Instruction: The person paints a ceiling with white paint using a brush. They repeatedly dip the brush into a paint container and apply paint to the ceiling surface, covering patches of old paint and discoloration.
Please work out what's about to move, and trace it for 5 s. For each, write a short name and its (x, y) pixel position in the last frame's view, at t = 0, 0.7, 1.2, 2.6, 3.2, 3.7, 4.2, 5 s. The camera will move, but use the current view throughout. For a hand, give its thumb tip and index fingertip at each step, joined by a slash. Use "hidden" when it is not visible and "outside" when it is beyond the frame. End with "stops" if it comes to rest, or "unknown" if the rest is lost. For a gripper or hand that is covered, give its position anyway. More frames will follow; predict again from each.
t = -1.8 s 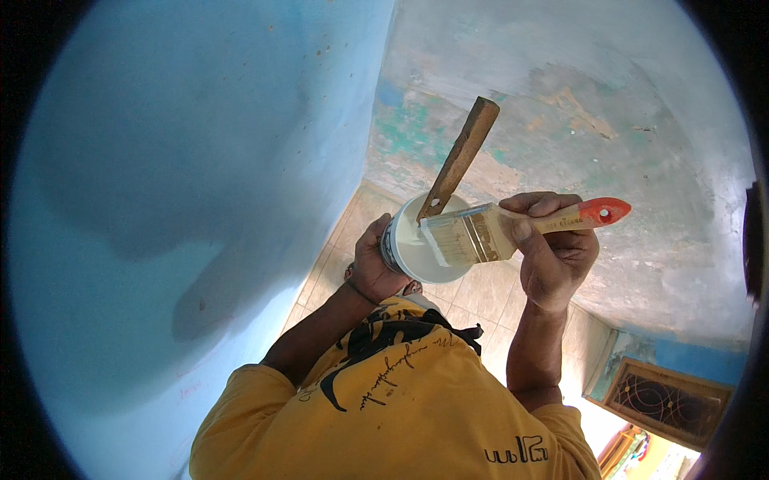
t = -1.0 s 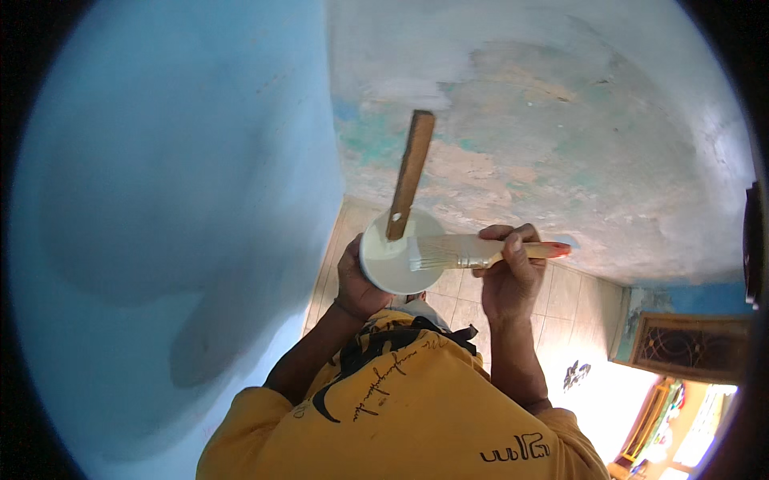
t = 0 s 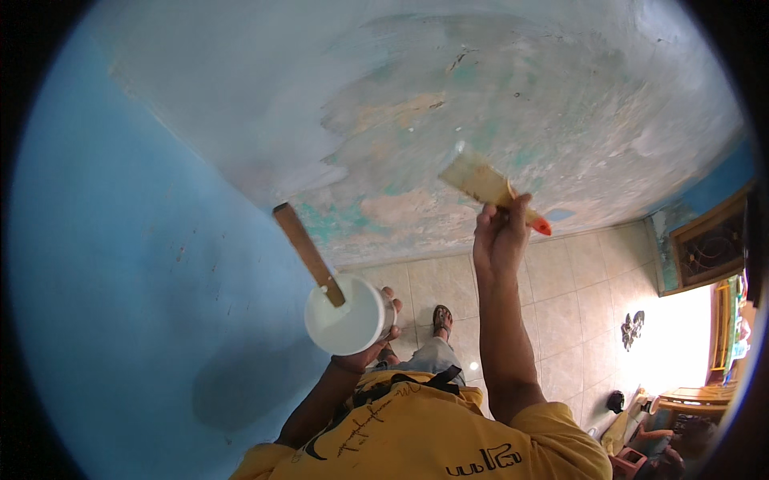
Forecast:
paintbrush with red-tipped wooden handle: (495, 192) (496, 159) (422, 173) (505, 110) (483, 98) (390, 120) (549, 69) (466, 72)
white paint tub with wooden stir stick: (350, 316) (311, 329) (307, 331) (314, 324) (317, 324) (317, 322) (315, 319) (318, 316)
left hand: (337, 304)/(368, 286) (310, 309)/(324, 287) (304, 313)/(319, 292) (311, 311)/(326, 289) stops
right hand: (524, 197)/(504, 190) (484, 153)/(497, 151) (421, 166)/(429, 160) (485, 105)/(490, 95) (467, 95)/(473, 86) (397, 109)/(396, 95) (533, 63)/(536, 55) (474, 69)/(478, 62)

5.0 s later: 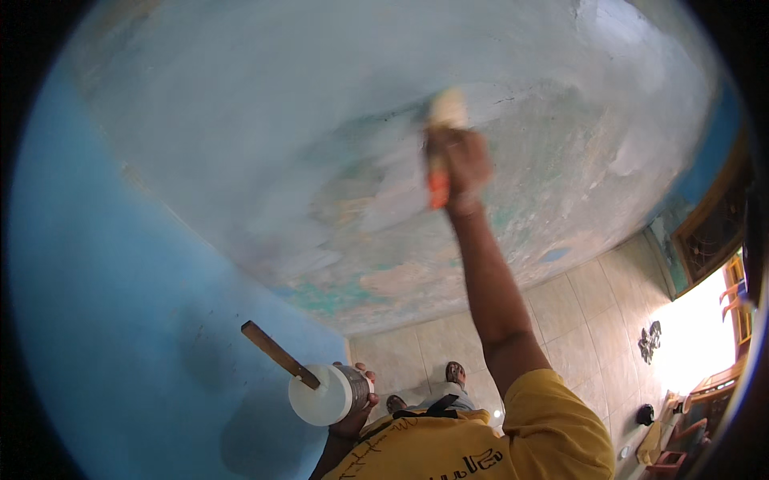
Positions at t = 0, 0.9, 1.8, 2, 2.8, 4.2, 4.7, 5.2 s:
paintbrush with red-tipped wooden handle: (442, 146) (392, 171) (483, 122) (331, 181) (358, 160) (367, 87) (487, 133) (388, 240)
right hand: (449, 142)/(452, 135) (388, 172)/(385, 165) (464, 121)/(464, 117) (332, 175)/(326, 163) (352, 168)/(351, 152) (356, 101)/(347, 90) (476, 133)/(474, 128) (395, 244)/(384, 235)

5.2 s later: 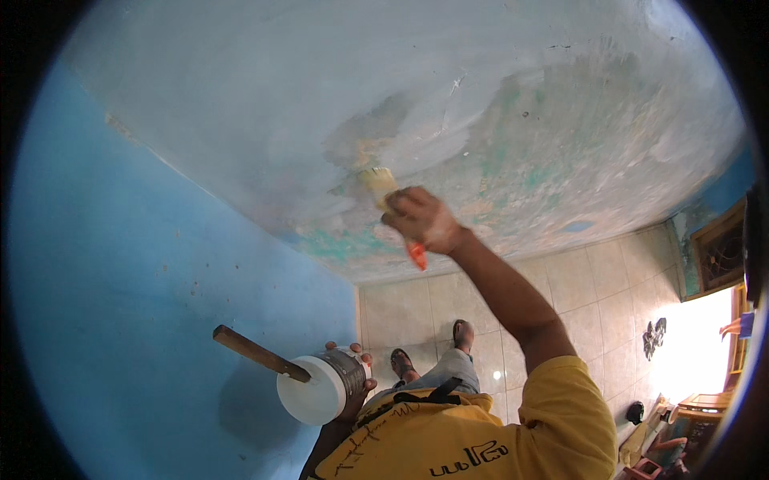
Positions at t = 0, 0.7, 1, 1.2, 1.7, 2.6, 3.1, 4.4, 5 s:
paintbrush with red-tipped wooden handle: (395, 216) (371, 229) (409, 154) (484, 112) (372, 221) (367, 215) (371, 217) (352, 257) (364, 223)
right hand: (403, 221)/(391, 210) (374, 238)/(365, 231) (405, 147)/(400, 142) (465, 107)/(462, 103) (377, 227)/(366, 220) (369, 211)/(362, 208) (373, 214)/(364, 205) (356, 267)/(350, 262) (355, 229)/(351, 221)

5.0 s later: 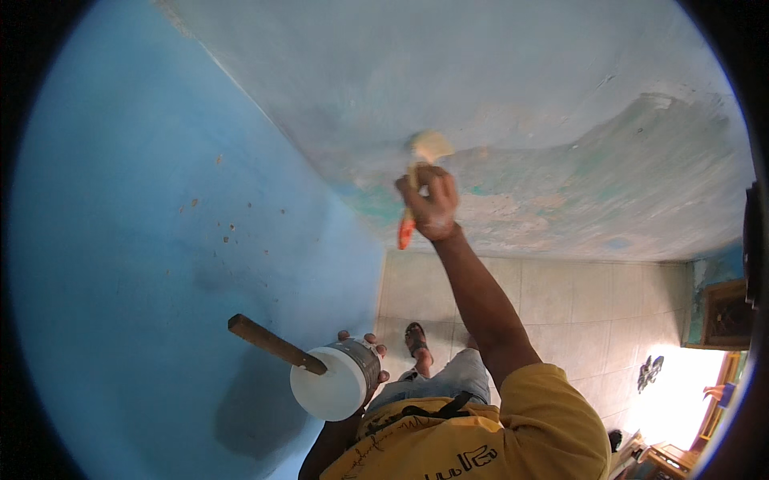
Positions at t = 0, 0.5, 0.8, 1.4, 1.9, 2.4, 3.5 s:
paintbrush with red-tipped wooden handle: (416, 188) (487, 192) (540, 204) (392, 151) (372, 205) (364, 87) (422, 256)
white paint tub with wooden stir stick: (334, 379) (333, 379) (335, 381) (353, 381) (363, 376) (384, 369) (353, 376)
left hand: (325, 361)/(342, 336) (330, 358)/(345, 336) (328, 361)/(346, 337) (336, 356)/(359, 338) (339, 359)/(357, 340) (363, 342)/(384, 335) (335, 356)/(360, 337)
right hand: (403, 194)/(402, 184) (477, 181)/(478, 178) (519, 186)/(524, 184) (386, 154)/(372, 145) (375, 212)/(368, 206) (345, 95)/(344, 81) (438, 278)/(431, 265)

